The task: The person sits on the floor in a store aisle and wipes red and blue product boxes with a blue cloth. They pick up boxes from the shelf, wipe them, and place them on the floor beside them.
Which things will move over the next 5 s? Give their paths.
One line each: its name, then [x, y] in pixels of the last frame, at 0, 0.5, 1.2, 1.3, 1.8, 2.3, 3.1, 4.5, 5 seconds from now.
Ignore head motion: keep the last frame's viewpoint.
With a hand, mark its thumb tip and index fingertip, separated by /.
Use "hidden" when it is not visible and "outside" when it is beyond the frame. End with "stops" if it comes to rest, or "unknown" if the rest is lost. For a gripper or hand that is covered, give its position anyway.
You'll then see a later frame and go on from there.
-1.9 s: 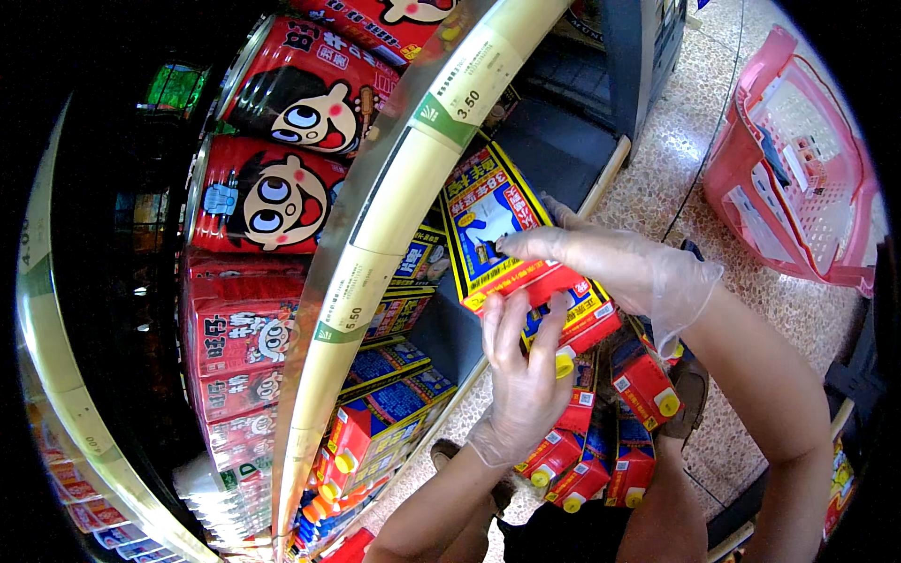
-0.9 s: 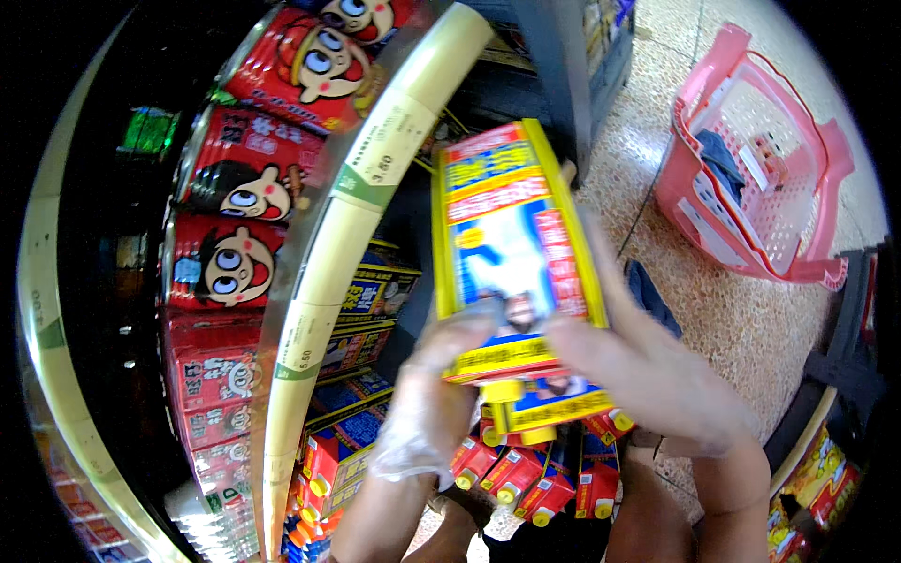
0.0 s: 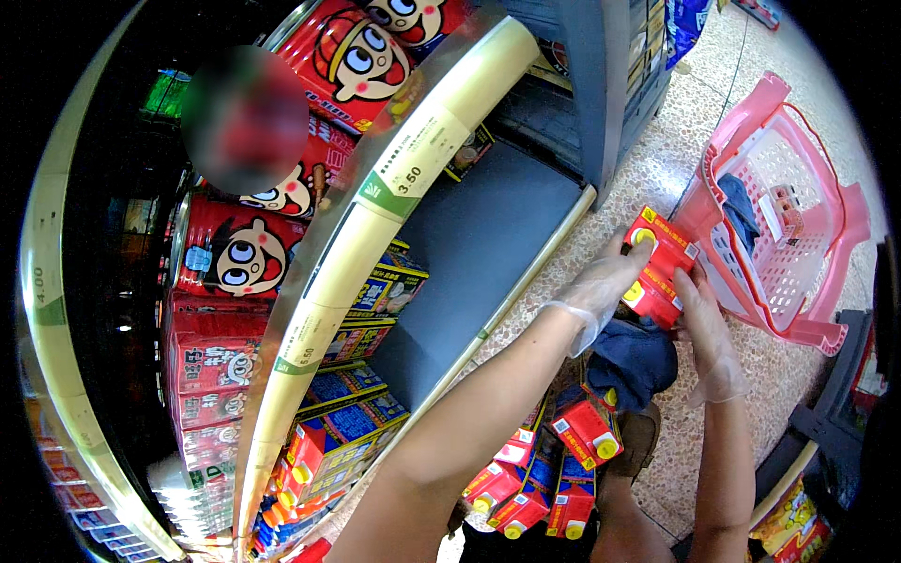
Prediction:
red and blue drink carton: hidden hidden hidden hidden hidden [489, 185] [481, 252] [497, 371] [508, 369]
red and blue drink carton: hidden hidden hidden hidden hidden [537, 222] [549, 319] [576, 354] [577, 347]
left hand: [648, 243]/[631, 238] [461, 203]/[447, 184] [427, 155]/[408, 147] [430, 151]/[410, 142] [457, 151]/[430, 135] [453, 204]/[440, 185] [436, 242]/[452, 240] [462, 359]/[496, 370] [484, 348]/[507, 368]
right hand: [681, 272]/[689, 256] [500, 193]/[502, 155] [428, 142]/[434, 129] [429, 143]/[436, 132] [473, 134]/[472, 138] [516, 135]/[497, 164] [561, 294]/[546, 258] [611, 344]/[568, 330] [542, 293]/[570, 294]

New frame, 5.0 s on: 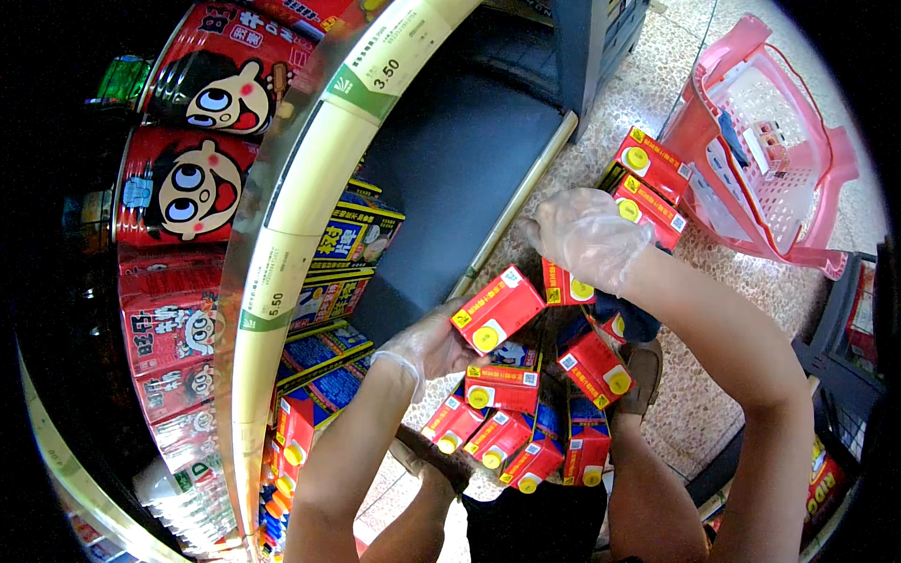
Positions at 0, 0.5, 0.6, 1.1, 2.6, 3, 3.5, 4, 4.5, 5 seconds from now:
red and blue drink carton: [567, 281] [560, 263] [562, 255] stops
dark blue cloth: [629, 318] [629, 318] [629, 318] [639, 277] [577, 263] [639, 158] [660, 220] [662, 183] [593, 254] [599, 267]
left hand: [469, 292]/[495, 311] [460, 323]/[462, 319] [456, 335]/[456, 320] [505, 360]/[458, 310] [497, 349]/[458, 312] [498, 349]/[457, 310] [497, 350]/[457, 311] [497, 351]/[459, 313] [470, 330]/[433, 280] [377, 182]/[327, 147]
right hand: [526, 224]/[556, 224] [568, 242]/[560, 211] [607, 277]/[594, 234] [670, 294]/[655, 265] [610, 287]/[595, 287] [642, 175]/[641, 132] [668, 259]/[649, 233] [682, 213]/[661, 172] [631, 267]/[585, 220] [377, 118]/[365, 106]

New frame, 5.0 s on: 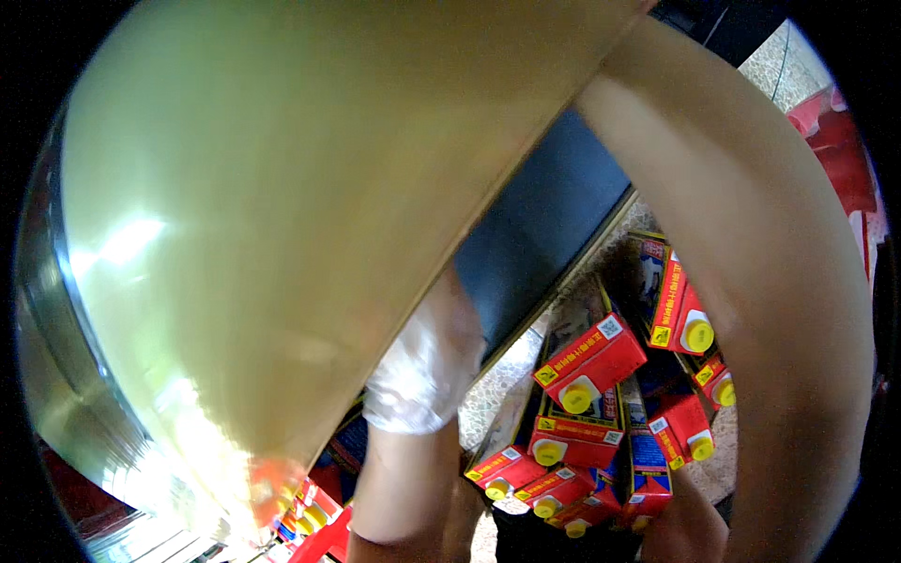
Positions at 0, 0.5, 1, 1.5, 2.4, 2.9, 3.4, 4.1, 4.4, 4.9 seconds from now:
red and blue drink carton: hidden hidden [529, 177] [544, 288] [582, 451] [573, 436] [800, 400] [763, 336] [784, 350] [784, 350]
dark blue cloth: [743, 342] [746, 362] [749, 382] [749, 299] [631, 423] [734, 368] [756, 394] [746, 408] [802, 431] [442, 285]
left hand: [440, 156]/[354, 93] [391, 98]/[342, 71] [444, 193]/[481, 167] [490, 342]/[520, 317] [566, 515]/[546, 420] [495, 542]/[492, 446] [751, 524]/[779, 430] [730, 472]/[757, 417] [565, 469]/[579, 440] [512, 441]/[511, 416]
right hand: [427, 62]/[409, 46] [439, 38]/[413, 14] [641, 196]/[607, 136] [754, 336]/[764, 290] [625, 359]/[620, 294] [756, 391]/[671, 372] [808, 476]/[792, 429] [791, 383]/[768, 375] [809, 442]/[810, 415] [455, 357]/[448, 342]

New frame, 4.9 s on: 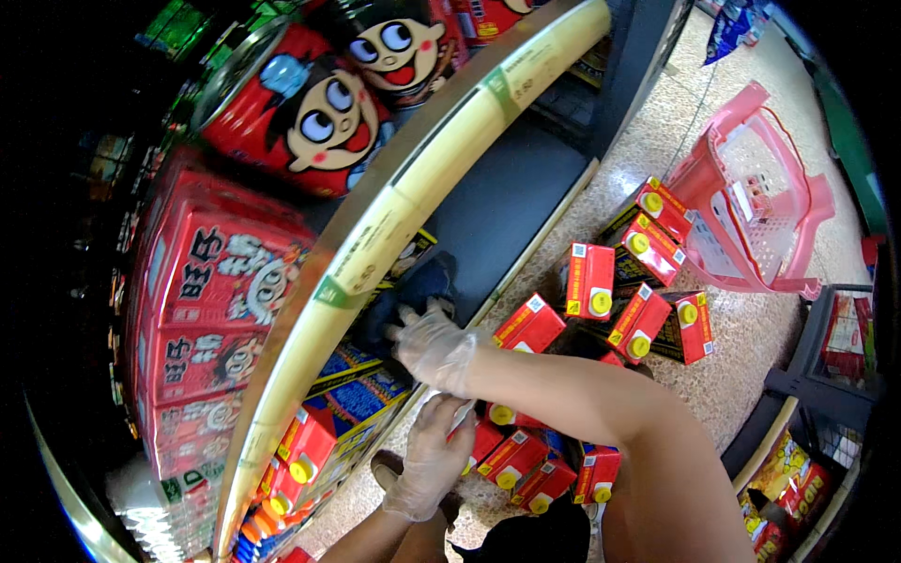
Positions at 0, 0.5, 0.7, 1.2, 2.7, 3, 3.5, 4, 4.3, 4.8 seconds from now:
dark blue cloth: [408, 303] [463, 254] [453, 235] hidden [463, 276] [418, 372] [560, 363] [542, 402] [518, 250] [420, 321]
left hand: [469, 418]/[467, 394] [443, 323]/[420, 289] [453, 322]/[425, 286] [463, 324]/[432, 286] [411, 316]/[421, 292] [369, 389]/[373, 339] [498, 383]/[507, 366] [529, 411]/[536, 374] [442, 395]/[424, 361] [433, 407]/[425, 381]
right hand: [418, 358]/[410, 351] [463, 251]/[450, 215] [450, 215]/[423, 189] [400, 159]/[389, 139] [438, 331]/[446, 327] [436, 358]/[428, 359] [652, 290]/[603, 286] [569, 405]/[557, 354] [505, 199]/[505, 162] [434, 320]/[434, 303]

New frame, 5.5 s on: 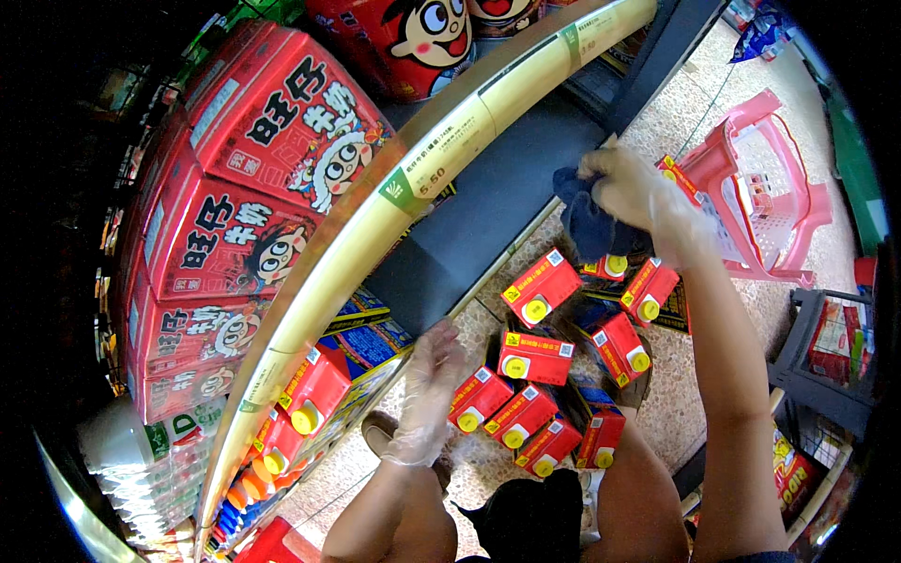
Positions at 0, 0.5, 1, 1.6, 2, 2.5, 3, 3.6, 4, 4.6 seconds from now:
red and blue drink carton: [438, 197] [438, 197] [431, 196] [453, 278] [458, 301] [466, 337] [436, 436] [390, 462] [403, 421] [402, 426]
red and blue drink carton: [386, 249] [386, 249] [386, 249] [386, 249] [386, 249] [386, 249] [386, 249] hidden hidden [401, 271]
dark blue cloth: [591, 214] [447, 263] [447, 263] [492, 210] [561, 217] [524, 297] [558, 276] [540, 296] [544, 306] [551, 326]
left hand: [458, 349]/[445, 322] [446, 295]/[396, 255] [437, 272]/[353, 231] [470, 320]/[395, 288] [469, 337]/[402, 310] [470, 357]/[431, 332] [419, 484]/[371, 485] [380, 482]/[344, 458] [415, 445]/[378, 421] [405, 469]/[374, 422]
right hand: [593, 188]/[576, 178] [464, 220]/[449, 187] [432, 190]/[401, 142] [498, 251]/[488, 217] [551, 264]/[542, 203] [509, 343]/[486, 305] [556, 317]/[536, 279] [525, 299]/[513, 253] [359, 253]/[350, 197] [402, 280]/[376, 220]

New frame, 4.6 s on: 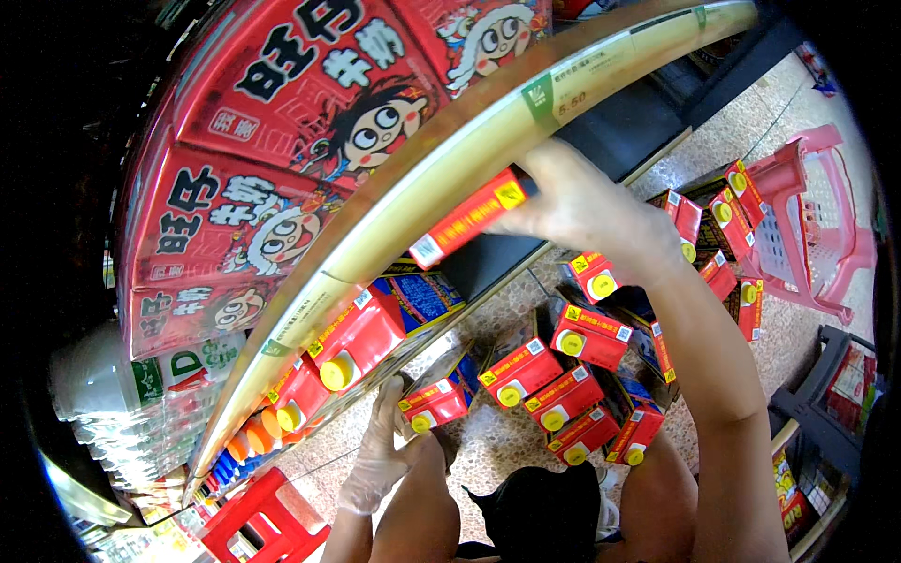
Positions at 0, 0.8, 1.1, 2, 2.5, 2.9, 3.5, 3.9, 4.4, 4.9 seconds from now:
red and blue drink carton: [469, 218] [526, 265] [512, 262] [503, 274] [540, 300] [444, 486] [473, 466] [499, 438] [494, 426] [494, 426]
red and blue drink carton: hidden hidden hidden hidden hidden hidden hidden hidden [463, 124] [491, 113]
dark blue cloth: [631, 303] hidden hidden [553, 290] [591, 216] [533, 246] [459, 230] [535, 204] stops
left hand: [425, 440]/[400, 385] [515, 320]/[488, 240] [517, 317]/[474, 244] [531, 310]/[488, 259] [529, 378]/[509, 317] [363, 532]/[335, 505] [455, 499]/[475, 463] [477, 453]/[493, 423] [472, 461]/[484, 413] [481, 141]/[460, 111]
right hand: [474, 226]/[453, 156] [621, 310]/[626, 315] [622, 293]/[618, 288] [590, 277]/[582, 244] [591, 215]/[566, 197] [559, 201]/[545, 196] [467, 217]/[455, 187] [545, 221]/[527, 221] [545, 158]/[526, 143] [520, 117]/[511, 92]

